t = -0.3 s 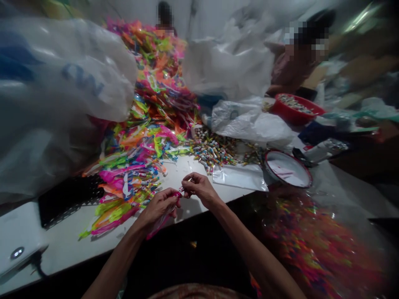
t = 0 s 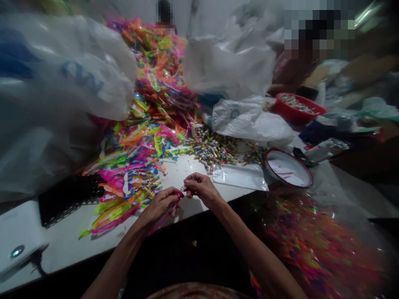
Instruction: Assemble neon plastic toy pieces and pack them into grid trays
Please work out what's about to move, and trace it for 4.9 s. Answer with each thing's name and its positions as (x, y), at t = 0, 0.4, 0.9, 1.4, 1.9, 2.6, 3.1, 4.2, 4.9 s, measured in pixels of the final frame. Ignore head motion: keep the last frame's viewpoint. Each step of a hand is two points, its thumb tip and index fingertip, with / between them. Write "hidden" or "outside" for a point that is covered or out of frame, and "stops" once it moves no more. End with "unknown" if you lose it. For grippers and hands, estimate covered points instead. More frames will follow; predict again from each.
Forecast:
neon green balloon: hidden hidden hidden (173, 182) (193, 198) (175, 208) (173, 212) hidden hidden
small whistle tube: hidden hidden hidden hidden hidden (194, 184) (194, 186) (163, 195) hidden
right hand: (185, 182)/(187, 181) (179, 186)/(183, 186) (182, 152)/(180, 150) (185, 178)/(182, 176) (207, 168)/(207, 164) (202, 179)/(196, 180) (203, 184)/(197, 182) (206, 165)/(203, 166) (196, 168)/(194, 172)

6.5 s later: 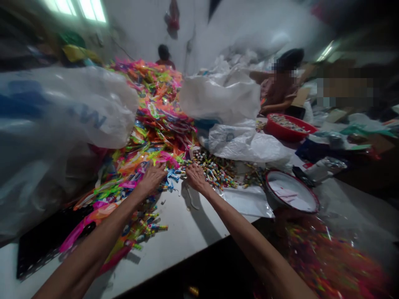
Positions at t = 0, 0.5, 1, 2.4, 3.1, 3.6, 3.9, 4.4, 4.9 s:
neon green balloon: hidden (172, 209) (164, 252) hidden hidden hidden hidden hidden hidden
small whistle tube: hidden (192, 187) (191, 211) hidden hidden hidden hidden hidden hidden
neon green balloon: hidden hidden hidden (170, 219) (163, 245) (159, 249) (159, 247) (135, 216) hidden
small whistle tube: hidden hidden hidden hidden (181, 204) (182, 209) (182, 213) (162, 204) hidden
right hand: (189, 177)/(184, 173) (198, 185)/(196, 187) (196, 204)/(197, 210) (176, 225)/(177, 225) (183, 198)/(184, 189) (182, 202)/(187, 199) (182, 204)/(188, 203) (191, 190)/(192, 188) (191, 175)/(188, 175)

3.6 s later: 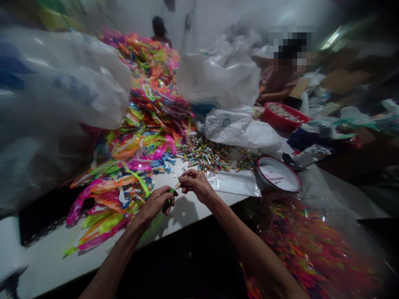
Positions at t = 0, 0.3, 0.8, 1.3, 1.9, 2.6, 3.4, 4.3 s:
neon green balloon: (156, 218) (156, 216) (133, 191) hidden hidden hidden hidden hidden
small whistle tube: (178, 185) (178, 188) (158, 182) hidden hidden hidden hidden hidden
blue balloon: hidden hidden hidden hidden (178, 175) (176, 217) (156, 233) (155, 234)
small whistle tube: hidden hidden hidden hidden (195, 181) (193, 189) (184, 194) (182, 198)
left hand: (174, 195)/(176, 198) (177, 191)/(176, 201) (152, 183)/(146, 184) (167, 156)/(171, 152) (176, 173)/(182, 173) (192, 192)/(191, 197) (183, 203)/(183, 209) (186, 204)/(184, 212)
right hand: (178, 179)/(183, 178) (178, 180)/(183, 180) (187, 171)/(188, 170) (187, 158)/(184, 158) (191, 184)/(192, 178) (197, 183)/(198, 179) (186, 188)/(188, 188) (182, 189)/(186, 192)

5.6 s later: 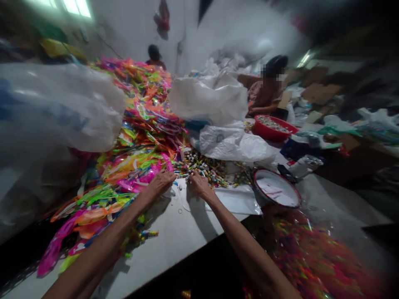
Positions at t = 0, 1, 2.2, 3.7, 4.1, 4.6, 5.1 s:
blue balloon: (173, 181) (164, 240) (115, 216) (120, 215) (120, 215) hidden hidden
small whistle tube: (189, 178) (179, 211) hidden hidden hidden hidden hidden
pink balloon: hidden hidden hidden (161, 242) (158, 250) (114, 232) hidden
small whistle tube: hidden hidden (193, 187) (185, 213) (183, 228) hidden hidden
left hand: (171, 181)/(173, 184) (175, 218)/(178, 218) (138, 206)/(135, 201) (184, 218)/(182, 228) (184, 228)/(181, 241) (145, 214)/(139, 217) (148, 169)/(149, 170)
right hand: (190, 183)/(188, 182) (180, 201)/(182, 197) (194, 193)/(193, 191) (188, 210)/(187, 213) (185, 224)/(184, 225) (183, 204)/(182, 195) (200, 187)/(199, 186)

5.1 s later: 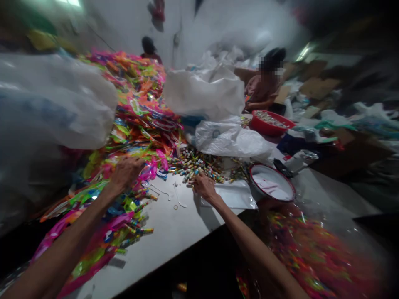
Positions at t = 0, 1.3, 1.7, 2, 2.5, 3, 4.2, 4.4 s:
small whistle tube: (196, 175) (177, 213) (174, 220) (173, 228) (154, 212) hidden hidden hidden
pink balloon: hidden hidden hidden hidden hidden (160, 160) (155, 244) (149, 253)
small whistle tube: hidden hidden hidden hidden hidden (173, 185) (175, 210) (176, 212)
left hand: (142, 166)/(144, 167) (171, 219)/(174, 224) (172, 218)/(174, 233) (173, 227)/(170, 243) (144, 217)/(142, 216) (161, 165)/(160, 161) (173, 211)/(173, 219) (172, 216)/(173, 221)
right hand: (196, 183)/(195, 182) (181, 209)/(177, 208) (180, 217)/(176, 215) (178, 228)/(174, 223) (177, 199)/(177, 194) (180, 198)/(177, 190) (179, 205)/(182, 196) (179, 205)/(183, 198)

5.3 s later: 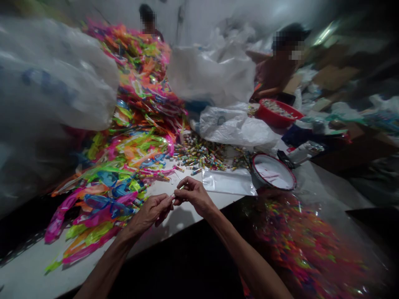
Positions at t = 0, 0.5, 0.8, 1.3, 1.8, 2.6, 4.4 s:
pink balloon: (155, 219) (134, 213) (122, 214) hidden hidden hidden hidden
small whistle tube: (175, 196) (157, 198) (149, 199) hidden hidden hidden hidden
pink balloon: hidden hidden hidden (165, 172) (172, 172) (160, 203) hidden
small whistle tube: hidden hidden hidden hidden (181, 169) (181, 178) hidden
left hand: (173, 197)/(169, 211) (159, 202)/(153, 213) (152, 204)/(152, 213) (153, 169)/(153, 170) (174, 173)/(175, 174) (183, 182)/(182, 188) (179, 164)/(181, 164)
right hand: (175, 192)/(179, 188) (160, 193)/(163, 195) (150, 197)/(157, 198) (179, 167)/(179, 166) (181, 168)/(180, 169) (185, 178)/(182, 177) (191, 160)/(190, 160)

